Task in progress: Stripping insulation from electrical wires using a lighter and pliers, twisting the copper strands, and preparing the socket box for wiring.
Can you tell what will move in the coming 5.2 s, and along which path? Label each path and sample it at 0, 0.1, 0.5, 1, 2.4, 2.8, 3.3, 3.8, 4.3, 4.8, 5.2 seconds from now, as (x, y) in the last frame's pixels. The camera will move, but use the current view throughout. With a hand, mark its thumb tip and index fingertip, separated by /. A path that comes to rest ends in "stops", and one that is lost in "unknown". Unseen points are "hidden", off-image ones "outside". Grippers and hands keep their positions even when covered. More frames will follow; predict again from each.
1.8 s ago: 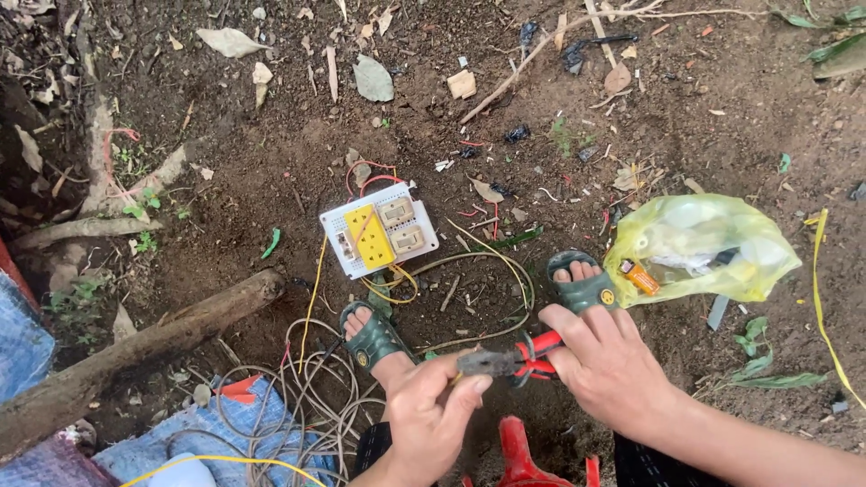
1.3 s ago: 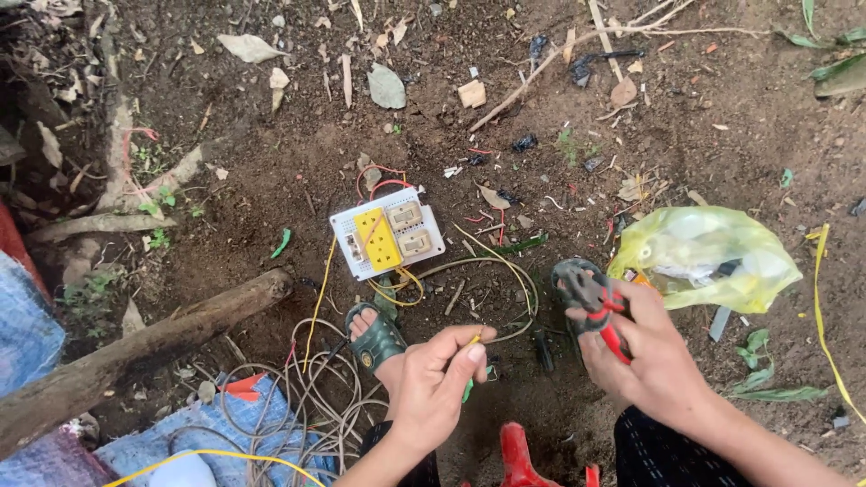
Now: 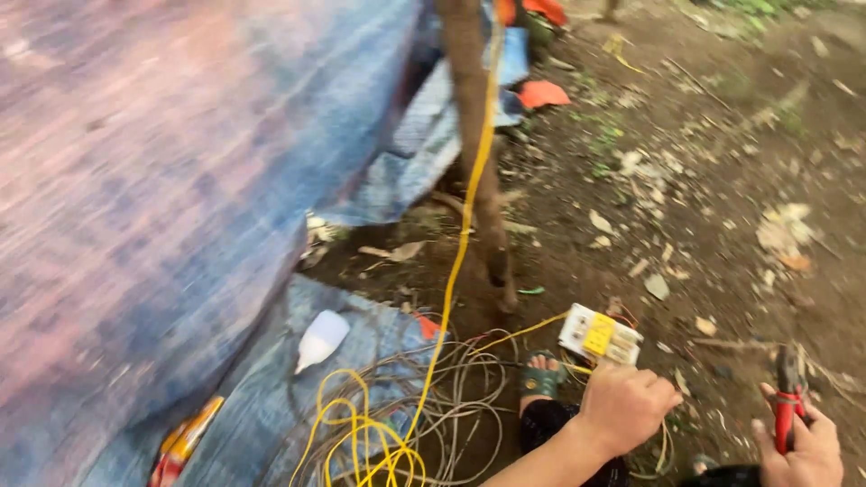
red-handled pliers: (788, 392) (785, 393) (722, 385) (696, 350) (565, 355) (556, 360) (556, 362) (566, 354) stops
left hand: (676, 391)/(660, 397) (667, 379)/(652, 387) (621, 390)/(615, 396) (555, 380)/(566, 364) (474, 362)/(485, 347) (471, 366)/(484, 352) (467, 367)/(478, 356) (464, 350)/(477, 343) (469, 361)/(485, 352) (472, 366)/(483, 356) (477, 367)/(486, 360)
right hand: (758, 436)/(770, 400) (767, 437)/(778, 402) (690, 418)/(708, 381) (670, 397)/(661, 345) (598, 364)/(590, 337) (611, 369)/(584, 335) (625, 384)/(587, 347) (620, 385)/(585, 345) (625, 379)/(591, 344) (632, 373)/(589, 347) (625, 387)/(591, 349)

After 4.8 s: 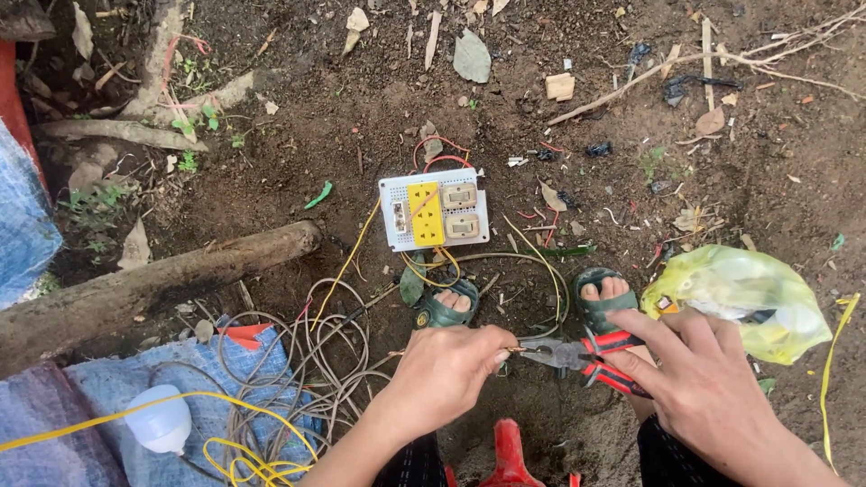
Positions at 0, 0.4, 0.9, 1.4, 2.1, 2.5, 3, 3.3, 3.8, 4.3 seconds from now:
right hand: (649, 376)/(609, 345) (639, 388)/(611, 348) (637, 390)/(612, 356) (644, 380)/(615, 352) (635, 368)/(610, 338) (632, 379)/(616, 343) (636, 374)/(615, 347) (638, 377)/(613, 349) (623, 380)/(615, 346) (633, 376)/(608, 345)

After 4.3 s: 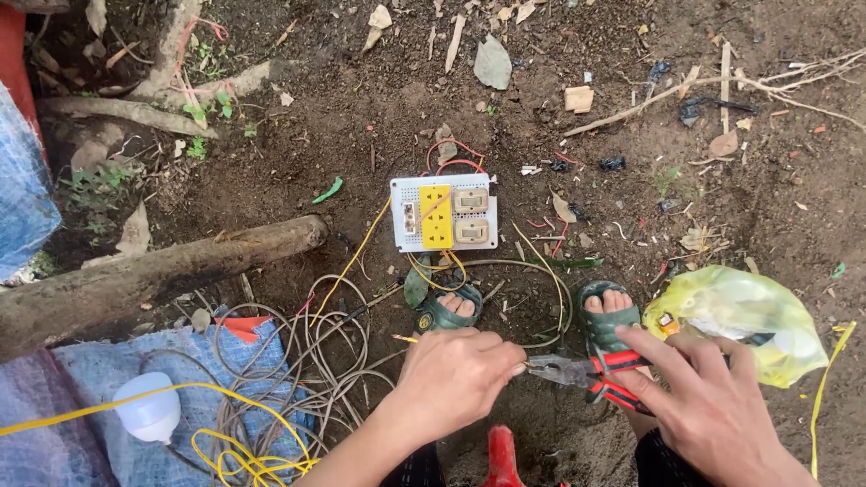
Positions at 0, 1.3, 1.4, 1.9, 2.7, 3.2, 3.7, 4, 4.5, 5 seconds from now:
right hand: (639, 392)/(617, 360) (644, 399)/(616, 362) (649, 399)/(617, 362) (636, 413)/(608, 366) (642, 396)/(613, 361) (641, 408)/(609, 365) (639, 406)/(617, 372) (636, 410)/(611, 368) stops

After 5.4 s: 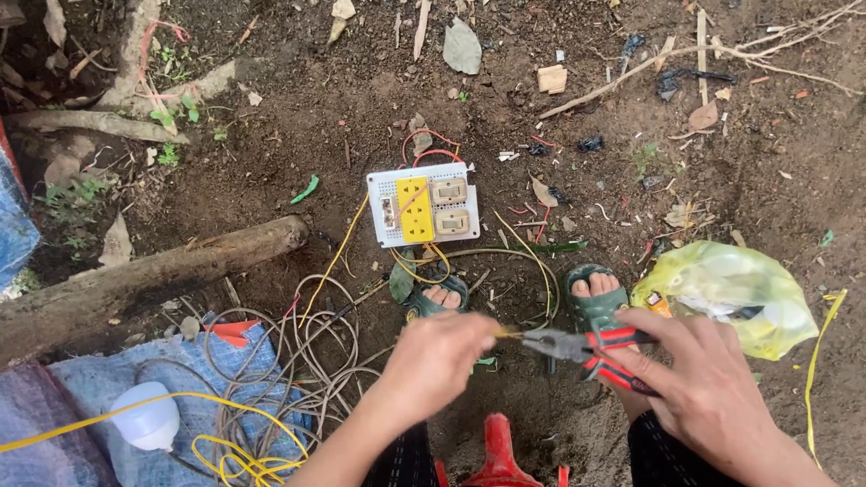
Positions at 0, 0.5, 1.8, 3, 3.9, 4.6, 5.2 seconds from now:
red-handled pliers: (583, 348) (600, 298) (571, 276) stops
short yellow wire: (501, 333) (471, 317) (491, 324) (484, 321) (498, 321) (508, 322) (414, 250)
left hand: (480, 333)/(491, 328) (452, 291)/(464, 287) (470, 304)/(471, 298) (459, 295)/(457, 291) (483, 311)/(477, 308) (483, 304)/(484, 298) (410, 253)/(418, 251)
right hand: (627, 380)/(602, 345) (620, 320)/(611, 298) (565, 319)/(553, 302) (540, 350)/(518, 341) (528, 344)/(525, 346) (534, 347)/(521, 334) (545, 345)/(530, 335)

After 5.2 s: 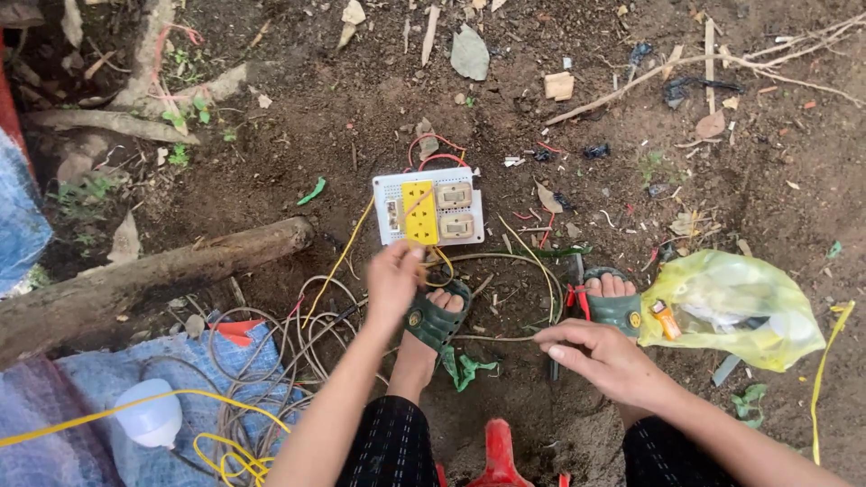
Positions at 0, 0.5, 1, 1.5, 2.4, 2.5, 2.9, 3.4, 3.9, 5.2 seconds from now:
short yellow wire: (425, 252) (427, 182) (422, 199) stops
short dull yellow wire: (528, 249) (528, 249) (528, 249) (528, 249) (540, 256) (522, 257) (476, 290) (378, 251) (363, 215) (377, 221)
left hand: (418, 253)/(427, 252) (410, 205)/(409, 197) (405, 241)/(403, 241) (434, 348)/(441, 345) (444, 342)/(450, 327) (453, 331)/(456, 306) (474, 348)/(477, 335) (383, 270)/(381, 269) (382, 245)/(377, 232) (440, 347)/(448, 338)
right hand: (554, 351)/(538, 340) (553, 353)/(538, 339) (562, 324)/(553, 311) (550, 279)/(550, 270) (550, 271)/(551, 263) (533, 281)/(533, 274) (486, 322)/(488, 314) (533, 319)/(524, 307) (560, 317)/(555, 302) (646, 287)/(641, 276)

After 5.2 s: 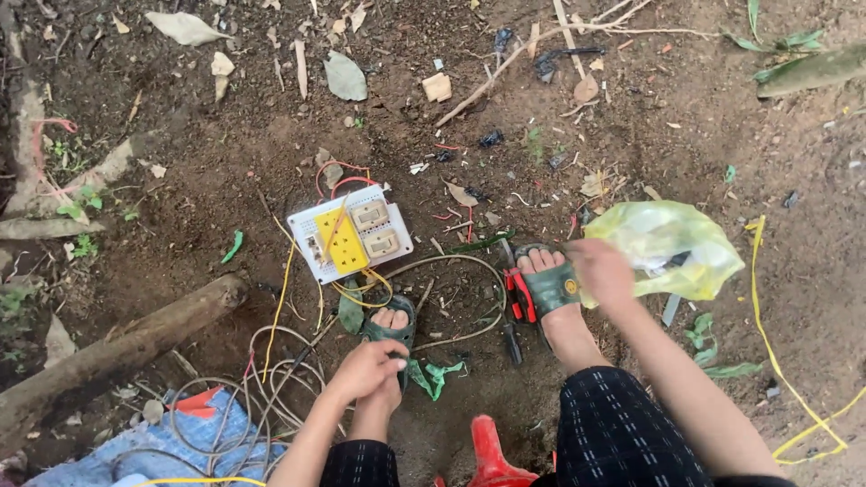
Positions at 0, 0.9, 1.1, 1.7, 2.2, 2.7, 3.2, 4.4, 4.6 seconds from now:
short yellow wire: (334, 230) (334, 230) (334, 230) (332, 229) (346, 273) (430, 304) (434, 304) (412, 299) (286, 277)
short red wire: (332, 238) (332, 238) (332, 238) (330, 237) (348, 281) (432, 312) (435, 318) (416, 312) hidden
left hand: (399, 364)/(406, 354) (328, 291)/(326, 281) (331, 281)/(327, 264) (339, 254)/(338, 249) (374, 287)/(378, 289) (446, 350)/(444, 343) (448, 350)/(451, 342) (435, 342)/(440, 338) (343, 309)/(344, 305)
right hand: (577, 256)/(571, 248) (547, 290)/(539, 280) (548, 290)/(540, 280) (547, 291)/(540, 282) (532, 295)/(525, 286) (458, 308)/(457, 310) (457, 306)/(458, 312) (462, 324)/(454, 308) (473, 320)/(459, 300)

